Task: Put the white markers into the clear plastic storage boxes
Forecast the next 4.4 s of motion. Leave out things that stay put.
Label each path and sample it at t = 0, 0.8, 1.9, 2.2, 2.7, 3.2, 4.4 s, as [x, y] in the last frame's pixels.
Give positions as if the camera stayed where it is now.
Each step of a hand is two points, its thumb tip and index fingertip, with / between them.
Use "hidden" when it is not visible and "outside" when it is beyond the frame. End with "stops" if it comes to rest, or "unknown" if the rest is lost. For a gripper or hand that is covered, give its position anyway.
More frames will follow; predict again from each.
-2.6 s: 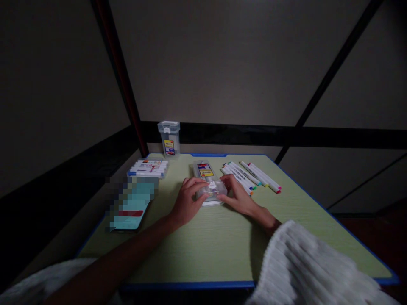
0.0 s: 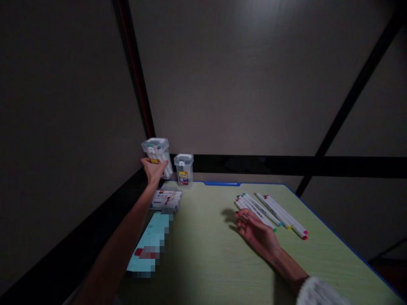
clear plastic box filled with markers: [159, 158] hidden [166, 169] stops
empty clear plastic box: [184, 170] [184, 170] [184, 169] [184, 168] [194, 175] [209, 184] [219, 225]
right hand: [247, 218]/[243, 214] [246, 216]/[244, 214] [245, 216]/[245, 213] [245, 215]/[244, 213] [246, 215]/[246, 214] [246, 215]/[245, 213] [241, 234]/[227, 231]

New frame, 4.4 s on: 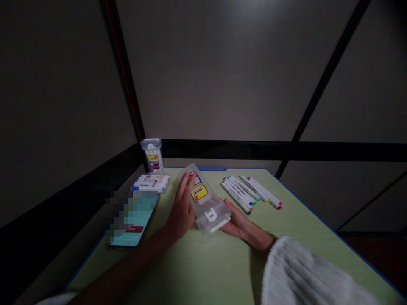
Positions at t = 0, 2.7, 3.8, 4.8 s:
empty clear plastic box: [204, 198] [208, 202] [197, 199] [197, 202]
left hand: [192, 200]/[196, 176] [206, 198]/[210, 201] [191, 191]/[202, 196] [188, 188]/[198, 188]
right hand: [223, 200]/[211, 201] [214, 207]/[214, 207] [212, 207]/[212, 201] [220, 243]/[211, 200]

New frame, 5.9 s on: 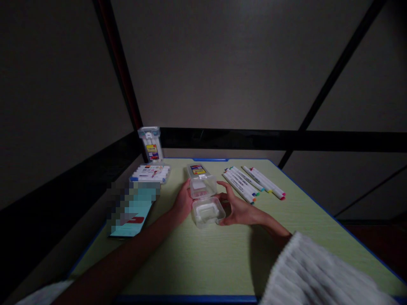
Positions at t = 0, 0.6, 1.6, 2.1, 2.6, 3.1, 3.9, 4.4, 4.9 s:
empty clear plastic box: [202, 191] [200, 182] stops
white marker with dark green end: hidden hidden [238, 173] [232, 172] [222, 196] [218, 198] stops
right hand: [220, 224]/[217, 182] [227, 197]/[228, 183] [242, 181]/[244, 183] [250, 173]/[253, 182] [234, 181]/[240, 195] [238, 178]/[232, 195] [231, 185]/[232, 189] [232, 183]/[230, 190] [232, 185]/[228, 192]

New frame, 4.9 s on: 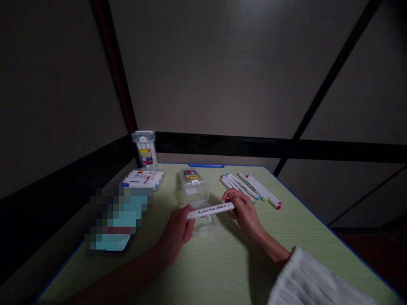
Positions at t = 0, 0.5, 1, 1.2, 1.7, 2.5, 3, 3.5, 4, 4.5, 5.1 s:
white marker with dark green end: [212, 209] [212, 211] [214, 209] [214, 209] [216, 208] [214, 207] [214, 207] [212, 206] [208, 201] stops
left hand: [194, 205]/[195, 223] [197, 208]/[203, 224] [197, 204]/[203, 219] [198, 205]/[204, 215] [198, 205]/[204, 209] [202, 214]/[204, 207] [200, 210]/[200, 214] [190, 200]/[192, 216] [184, 199]/[185, 219] [185, 196]/[184, 219] [186, 195]/[186, 214]
right hand: [227, 194]/[223, 202] [229, 192]/[225, 203] [229, 192]/[227, 202] [229, 192]/[228, 202] [228, 193]/[227, 202] [227, 195]/[231, 202] [227, 193]/[230, 203] [225, 193]/[225, 199] [228, 195]/[225, 196] [226, 194]/[228, 202] [227, 192]/[233, 207]

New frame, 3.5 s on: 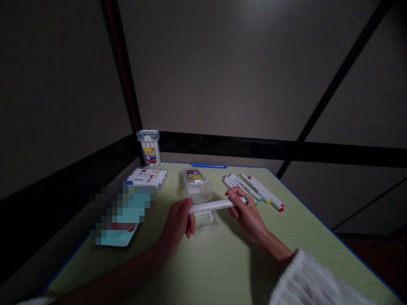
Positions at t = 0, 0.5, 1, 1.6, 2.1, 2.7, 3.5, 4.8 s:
left hand: [194, 198]/[195, 214] [188, 197]/[188, 217] [189, 195]/[187, 217] [190, 193]/[189, 213] [197, 202]/[198, 200] [199, 203]/[198, 211] [192, 193]/[195, 212] [191, 194]/[190, 211]
right hand: [229, 193]/[228, 199] [231, 195]/[229, 195] [230, 193]/[231, 202] [231, 192]/[236, 207] [235, 187]/[240, 204] [239, 186]/[242, 204] [236, 188]/[236, 200] [237, 188]/[239, 202]

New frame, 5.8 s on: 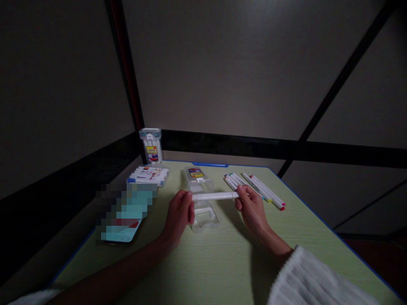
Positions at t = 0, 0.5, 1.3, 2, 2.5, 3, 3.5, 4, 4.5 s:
white marker with dark green end: [217, 196] [216, 196] [225, 193] [220, 194] [219, 194] [214, 197] [211, 196] [209, 195] [208, 193]
left hand: [194, 192]/[191, 205] [190, 189]/[192, 208] [190, 192]/[194, 199] [192, 193]/[195, 200] [204, 200]/[203, 200] [208, 208]/[208, 199] [206, 210]/[205, 197] stops
right hand: [239, 186]/[238, 197] [243, 188]/[235, 190] [255, 189]/[244, 188] [240, 197]/[231, 193] [234, 201]/[225, 195] [227, 204]/[217, 198] [218, 208]/[210, 202] [214, 210]/[209, 199] [219, 210]/[217, 210]

